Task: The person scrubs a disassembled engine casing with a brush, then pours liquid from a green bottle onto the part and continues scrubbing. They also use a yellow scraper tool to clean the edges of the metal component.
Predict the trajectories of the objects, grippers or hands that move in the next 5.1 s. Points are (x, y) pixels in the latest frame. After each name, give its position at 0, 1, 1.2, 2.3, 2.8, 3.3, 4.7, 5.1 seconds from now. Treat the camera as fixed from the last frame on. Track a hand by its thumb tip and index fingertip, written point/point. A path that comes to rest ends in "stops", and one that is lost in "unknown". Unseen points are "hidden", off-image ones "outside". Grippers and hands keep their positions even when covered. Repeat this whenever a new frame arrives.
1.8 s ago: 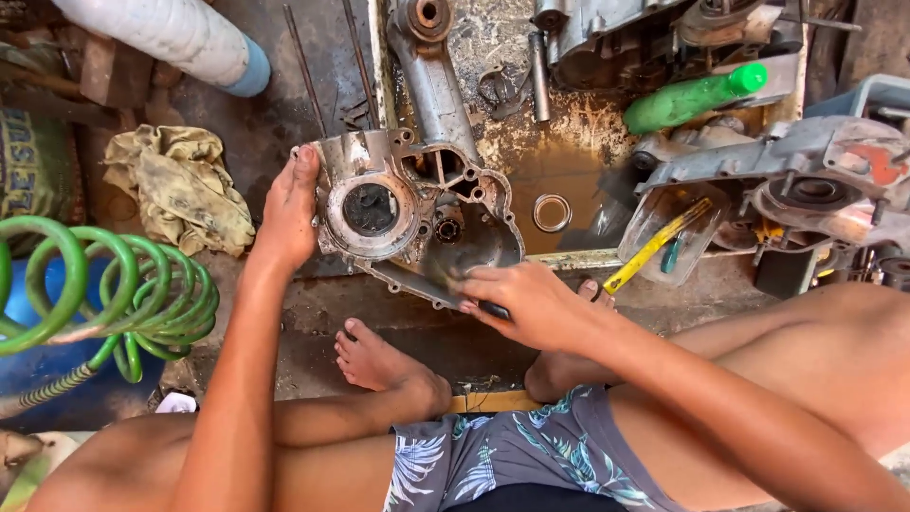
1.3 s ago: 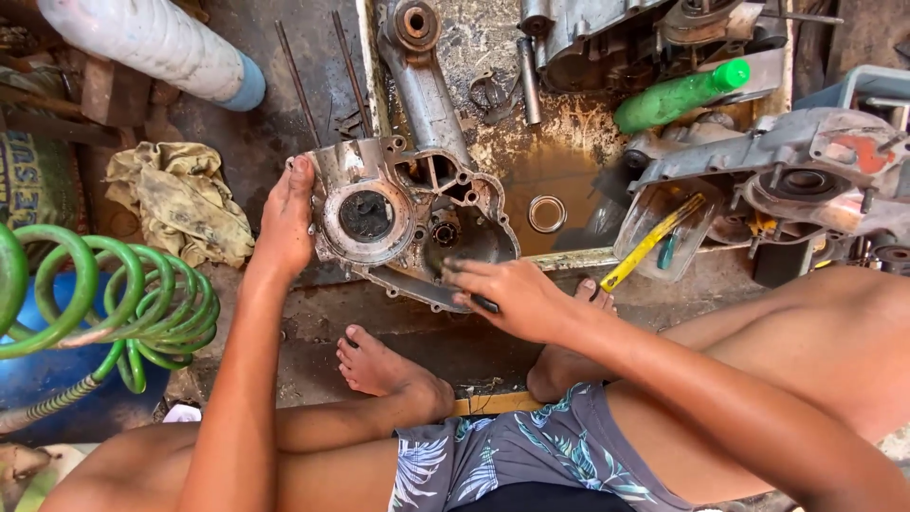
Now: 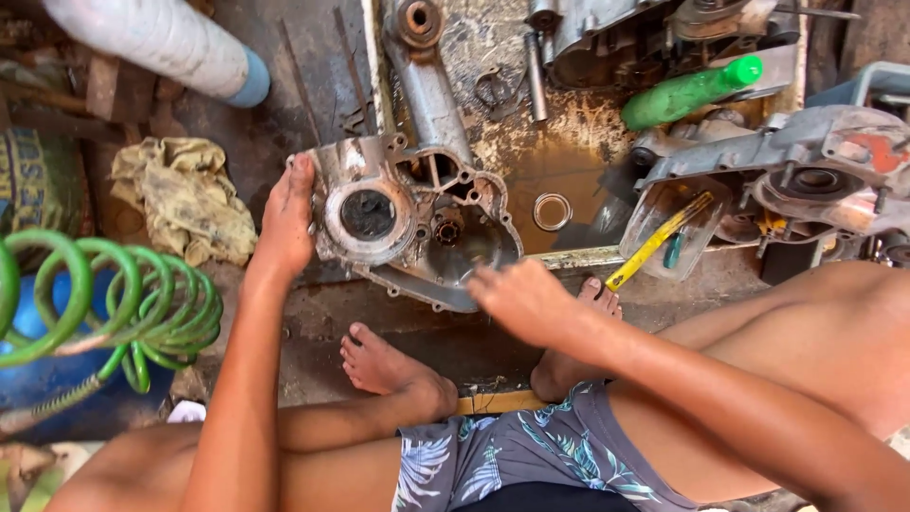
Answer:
small black-handled brush: (482, 277) (451, 269) (457, 276) (465, 299) (471, 257) (483, 251) (493, 264) (497, 287)
right hand: (484, 287)/(479, 288) (452, 286)/(445, 275) (448, 284)/(446, 272) (452, 291)/(461, 288) (466, 280)/(464, 256) (478, 262)/(482, 236) (481, 261)/(488, 259) (493, 288)/(496, 284)

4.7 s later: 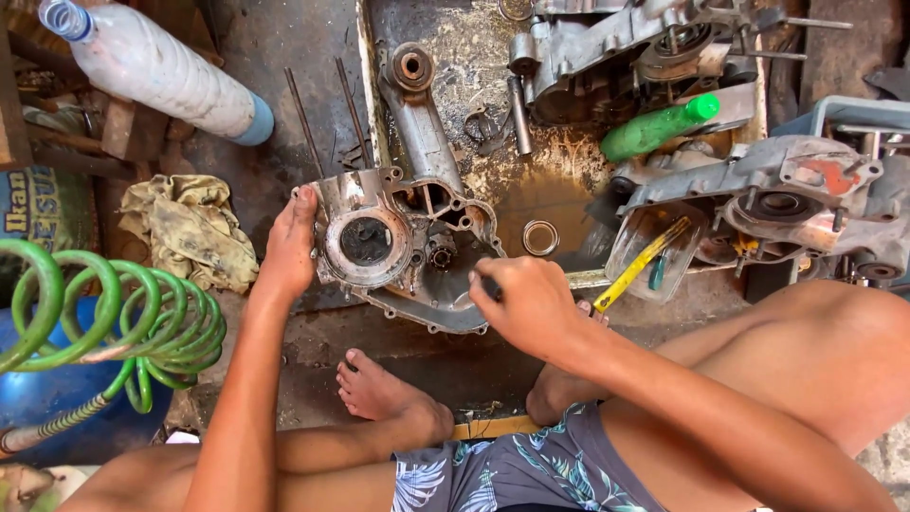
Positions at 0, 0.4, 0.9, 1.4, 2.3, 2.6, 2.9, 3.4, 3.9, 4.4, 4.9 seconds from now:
small black-handled brush: (488, 284) (492, 309) (477, 297) (473, 275) (461, 290) (453, 293) (463, 274) (456, 282) (459, 279) (454, 288) (440, 294)
right hand: (476, 282)/(482, 280) (488, 309)/(490, 306) (468, 306)/(467, 300) (460, 278)/(454, 271) (458, 296)/(461, 292) (461, 292)/(452, 285) (451, 272)/(449, 264) (452, 286)/(452, 279) (477, 289)/(459, 272) (467, 300)/(458, 283) (450, 309)/(446, 286)

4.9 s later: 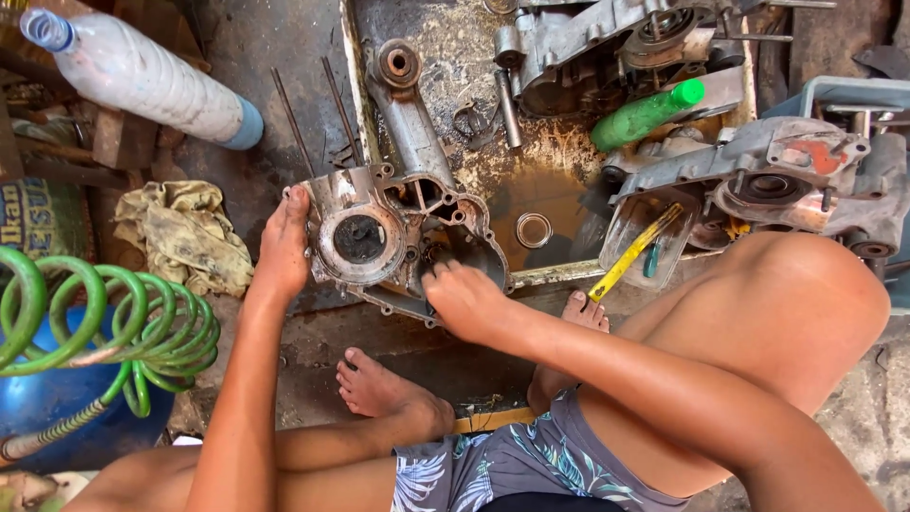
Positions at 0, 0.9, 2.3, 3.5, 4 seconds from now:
small black-handled brush: (432, 293) (438, 286) (444, 268) (447, 287) (452, 282)
right hand: (443, 307)/(438, 284) (447, 298)/(443, 281) (445, 282)/(439, 269) (449, 298)/(449, 290) (455, 302)/(448, 282)

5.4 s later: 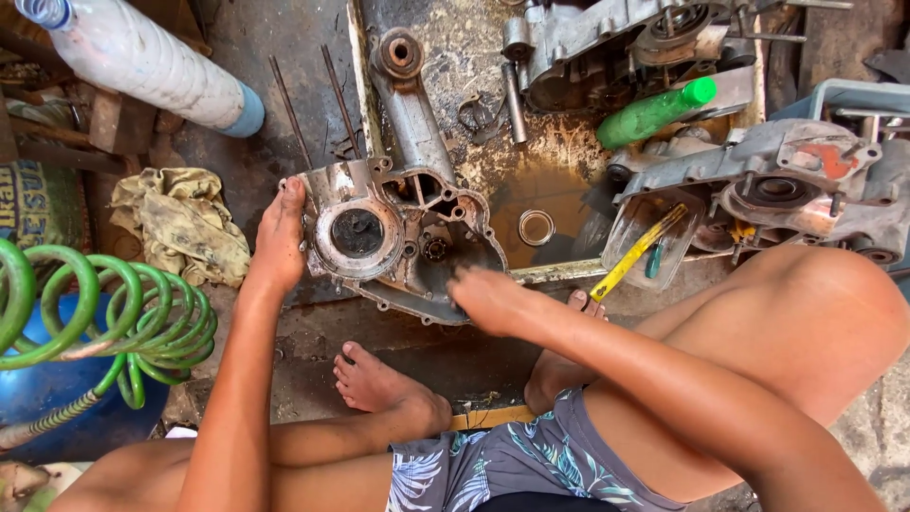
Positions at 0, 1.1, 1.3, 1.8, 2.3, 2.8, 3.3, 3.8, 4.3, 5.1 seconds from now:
small black-handled brush: (458, 284) (452, 273) (446, 279) (438, 268) (439, 287) (481, 291) (493, 280) (491, 290) (497, 279) (448, 295)
left hand: (298, 173)/(291, 174) (293, 173)/(296, 171) (296, 172)/(293, 173) (292, 174)/(297, 171) (296, 174)/(301, 171) (292, 164)/(290, 171) (298, 162)/(294, 160) (290, 158)/(282, 157) (298, 171)/(298, 172) (309, 176)/(301, 174)
right hand: (456, 307)/(459, 291) (448, 278)/(442, 273) (434, 284)/(432, 269) (439, 288)/(431, 270) (449, 293)/(428, 280) (474, 292)/(468, 289) (486, 285)/(479, 288) (485, 294)/(477, 297) (486, 282)/(475, 283) (440, 301)/(426, 293)

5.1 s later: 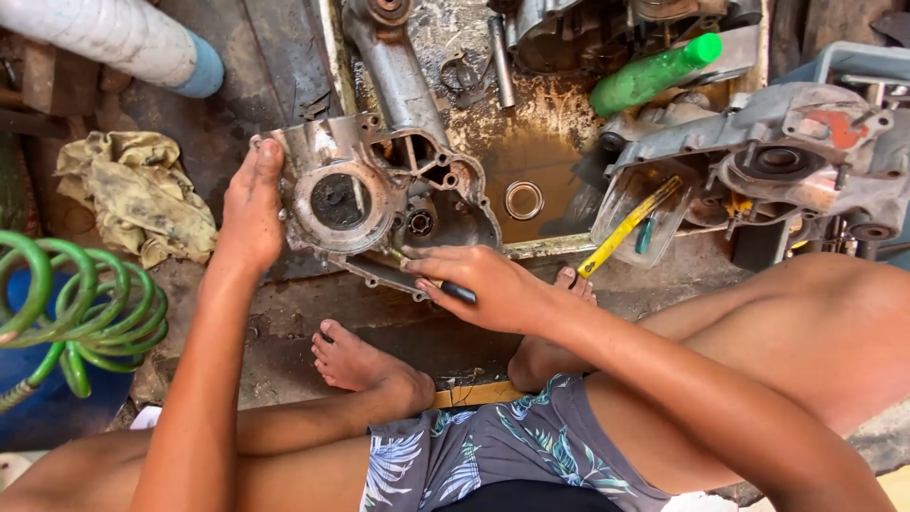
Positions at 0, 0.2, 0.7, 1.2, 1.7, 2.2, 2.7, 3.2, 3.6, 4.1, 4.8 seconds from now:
metal engine casing half with two long studs: (390, 196) (391, 198) (391, 188) (391, 189) (389, 194) (394, 188) (426, 201) (420, 206) (388, 201) (380, 188) (386, 185)
small black-handled brush: (434, 277) (448, 289) (406, 237) (393, 174) (376, 211) (371, 171) (396, 115) (405, 148) (388, 218) (383, 225) (386, 229)
left hand: (274, 142)/(268, 139) (277, 136)/(272, 135) (277, 140)/(279, 141) (267, 143)/(275, 140) (264, 147)/(278, 144) (289, 138)/(291, 134) (336, 143)/(343, 139) (320, 147)/(327, 140) (276, 165)/(301, 144) (269, 143)/(292, 148) (258, 108)/(264, 113)
right hand: (425, 284)/(410, 275) (437, 292)/(438, 286) (391, 243)/(379, 236) (372, 167)/(360, 176) (364, 213)/(356, 226) (369, 183)/(363, 163) (392, 136)/(387, 131) (394, 162)/(393, 150) (401, 236)/(384, 208) (387, 244)/(374, 225) (385, 241)/(370, 238)

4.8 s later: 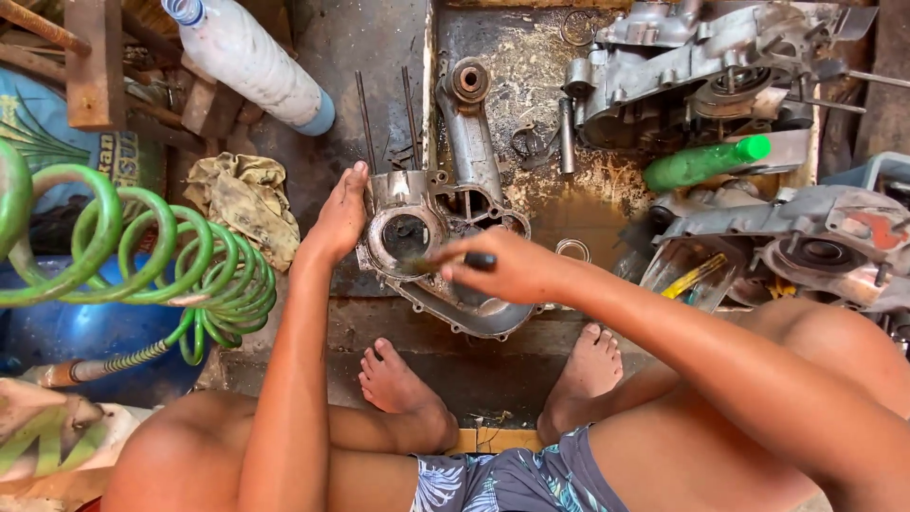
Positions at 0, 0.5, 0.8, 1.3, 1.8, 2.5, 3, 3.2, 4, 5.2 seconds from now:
metal engine casing half with two long studs: (444, 230) (447, 236) (451, 232) (455, 230) (450, 224) (456, 226) (493, 231) (507, 228) (532, 214) (529, 220)
small black-handled brush: (448, 262) (448, 223) (473, 239) (477, 232) (465, 264) (489, 248) (565, 182) (543, 188) (583, 192) (712, 164)
left hand: (362, 160)/(357, 164) (379, 162)/(381, 164) (382, 161)/(384, 166) (391, 153)/(392, 180) (373, 152)/(376, 168) (394, 153)/(384, 173) (450, 151)/(427, 191) (480, 166)/(439, 193) (563, 161)/(512, 189) (550, 164)/(527, 170)
right hand: (447, 270)/(433, 268) (447, 231)/(431, 224) (469, 240)/(462, 234) (473, 240)/(468, 237) (463, 274)/(463, 265) (474, 258)/(465, 258) (560, 188)/(550, 191) (540, 199)/(547, 177) (559, 172)/(558, 178) (702, 168)/(706, 172)

